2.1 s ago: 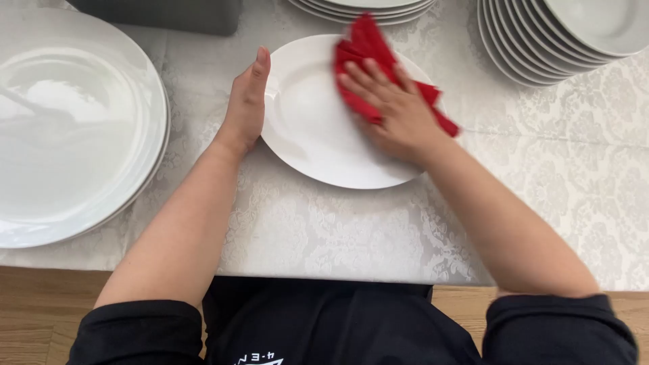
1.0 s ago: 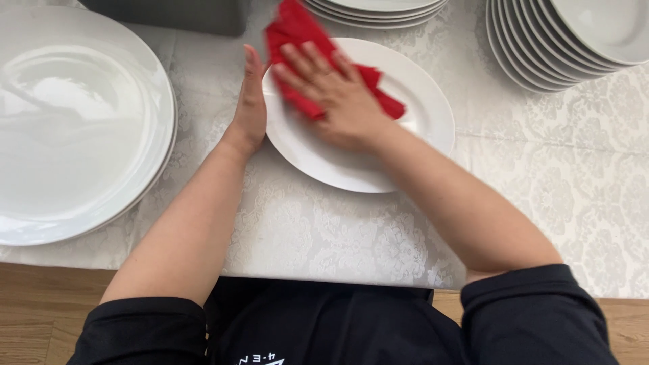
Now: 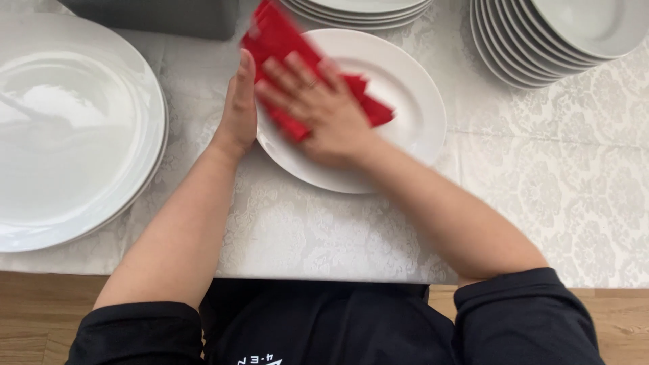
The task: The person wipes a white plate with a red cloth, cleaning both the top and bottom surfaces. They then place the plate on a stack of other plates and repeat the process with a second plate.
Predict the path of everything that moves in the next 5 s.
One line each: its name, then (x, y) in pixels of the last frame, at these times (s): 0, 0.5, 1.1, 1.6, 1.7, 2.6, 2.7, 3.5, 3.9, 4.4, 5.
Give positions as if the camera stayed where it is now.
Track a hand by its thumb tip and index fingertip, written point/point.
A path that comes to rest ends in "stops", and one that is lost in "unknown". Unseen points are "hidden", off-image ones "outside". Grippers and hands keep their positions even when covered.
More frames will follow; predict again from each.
white oval plate: (349, 112) (345, 111) (390, 97) (344, 117) (338, 117) (337, 123) (337, 124) (329, 119) (333, 119) (331, 117) (338, 122)
red cloth: (302, 73) (366, 155) (537, 81) (407, 59) (385, 69) (334, 170) (365, 182) (299, 80) (375, 170) (353, 64) (367, 166)
left hand: (245, 50)/(290, 38) (248, 44)/(272, 33) (292, 85)/(305, 63) (252, 54)/(281, 59) (236, 46)/(281, 59) (255, 52)/(280, 67) (259, 60)/(275, 71) (255, 60)/(264, 58) (250, 56)/(266, 63) (252, 56)/(261, 74) (263, 49)/(266, 80)
right hand: (284, 126)/(260, 85) (375, 168)/(349, 155) (488, 102)/(485, 53) (406, 92)/(407, 48) (384, 101)/(373, 60) (337, 216)/(305, 199) (377, 221)/(337, 208) (276, 134)/(254, 94) (394, 197)/(348, 188) (349, 98)/(339, 58) (380, 195)/(342, 180)

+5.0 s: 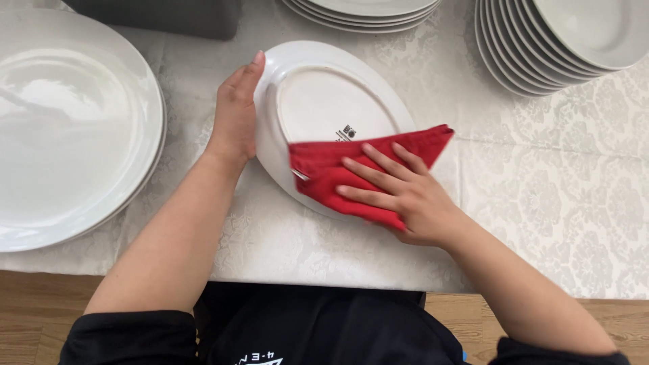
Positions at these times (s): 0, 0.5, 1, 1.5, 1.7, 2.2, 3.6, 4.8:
white oval plate: (337, 130) (352, 102) (394, 214) (417, 101) (391, 101) (361, 86) (390, 94) (395, 84)
red cloth: (365, 174) (522, 101) (470, 146) (543, 82) (514, 72) (460, 75) (487, 92) (523, 90)
left hand: (262, 54)/(264, 85) (262, 100)/(245, 116) (378, 302)/(380, 290) (347, 136)/(351, 114) (333, 103)/(339, 104) (296, 102)/(312, 90) (336, 130)/(334, 116) (279, 122)/(312, 67)
right hand: (378, 203)/(339, 188) (579, 84)/(554, 57) (505, 131)/(457, 136) (497, 97)/(481, 87) (469, 94)/(457, 81) (447, 159)/(465, 81) (445, 112)/(450, 109) (487, 93)/(482, 93)

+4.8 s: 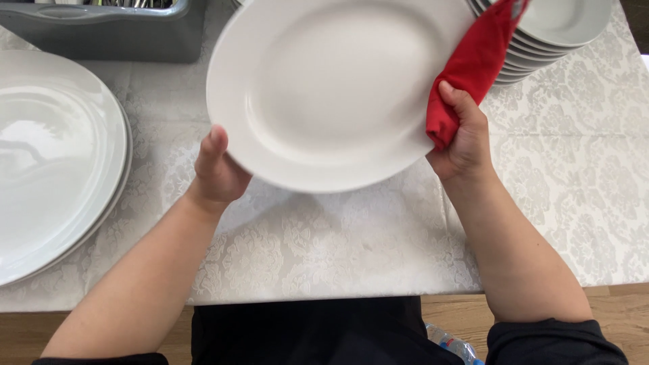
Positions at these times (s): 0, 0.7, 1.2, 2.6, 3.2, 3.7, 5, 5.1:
white oval plate: (345, 79) (286, 76) (326, 55) (335, 79) (319, 96) (318, 98) (313, 112) (315, 111)
red cloth: (475, 71) (426, 93) (412, 102) (455, 92) (448, 79) (448, 71) (349, 135) (350, 137)
left hand: (228, 127)/(259, 71) (244, 138)/(252, 106) (283, 127)/(259, 58) (242, 91)/(241, 74) (224, 89)/(239, 78) (223, 89)/(241, 78) (227, 83)/(250, 64) (233, 86)/(250, 67)
right hand: (440, 79)/(436, 80) (394, 120)/(397, 117) (378, 121)/(383, 121) (417, 101)/(426, 101) (414, 86)/(434, 82) (416, 79)/(438, 73) (329, 178)/(353, 133) (329, 178)/(325, 123)

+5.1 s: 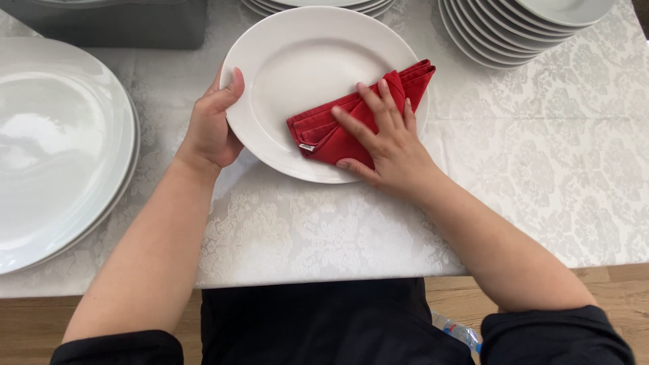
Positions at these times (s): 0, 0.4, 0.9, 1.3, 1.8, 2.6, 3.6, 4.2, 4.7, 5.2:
white oval plate: (324, 95) (319, 97) (302, 96) (296, 95) (293, 97) (292, 96) (288, 94) (294, 92) (299, 92) (303, 97)
red cloth: (359, 122) (389, 137) (274, 97) (266, 39) (388, 119) (245, 78) (296, 128) (261, 60) (370, 121) (268, 89)
left hand: (243, 70)/(259, 52) (238, 70)/(261, 53) (169, 53)/(283, 47) (155, 57)/(241, 24) (159, 58)/(251, 35) (153, 53)/(251, 25) (159, 50)/(266, 40) (169, 47)/(254, 39) (191, 51)/(257, 41) (193, 57)/(250, 47)
right hand: (338, 163)/(334, 108) (376, 183)/(358, 144) (250, 151)/(227, 108) (247, 66)/(241, 13) (368, 152)/(360, 111) (220, 128)/(196, 65) (275, 171)/(254, 131) (245, 98)/(233, 17) (342, 156)/(336, 108) (241, 138)/(224, 80)

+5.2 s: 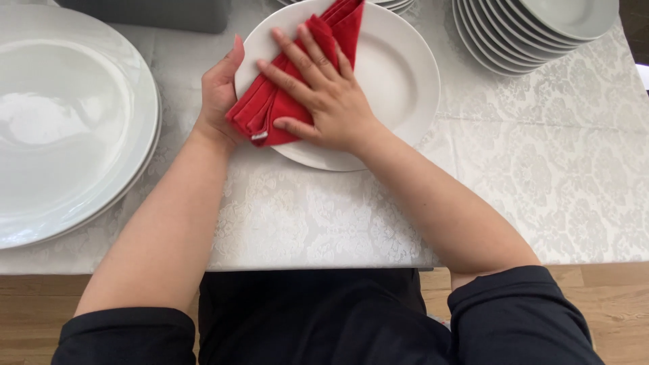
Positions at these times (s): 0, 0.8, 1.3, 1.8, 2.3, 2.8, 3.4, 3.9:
white oval plate: (337, 85) (357, 89) (369, 90) (385, 93) (378, 89) (382, 87) (376, 88) (382, 86)
red cloth: (299, 76) (393, 78) (395, 77) (312, 124) (393, 70) (306, 111) (399, 84) (314, 114)
left hand: (238, 37)/(289, 33) (279, 71)/(272, 73) (449, 91)/(459, 36) (360, 147)/(375, 103) (442, 96)/(462, 49) (364, 134)/(368, 92) (444, 107)/(462, 63) (372, 141)/(376, 99)
right hand: (272, 122)/(259, 63) (461, 63)/(426, 66) (477, 63)/(452, 50) (491, 55)/(466, 48) (487, 62)/(455, 52) (494, 61)/(460, 52) (482, 63)/(457, 52) (488, 63)/(456, 54)

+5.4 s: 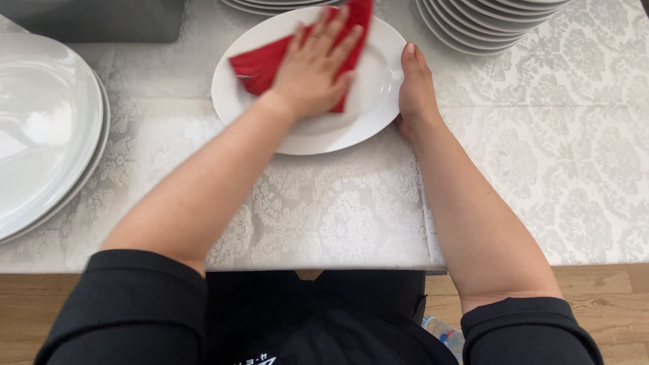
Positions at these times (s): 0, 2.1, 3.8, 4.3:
white oval plate: (309, 80) (319, 63) (319, 78) (315, 77)
red cloth: (306, 59) (242, 29) (327, 41) hidden
left hand: (355, 73)/(360, 27) outside (381, 13)/outside unknown
right hand: (411, 44)/(387, 43) (438, 11)/(430, 58) (427, 31)/(397, 49) (427, 29)/(405, 59)

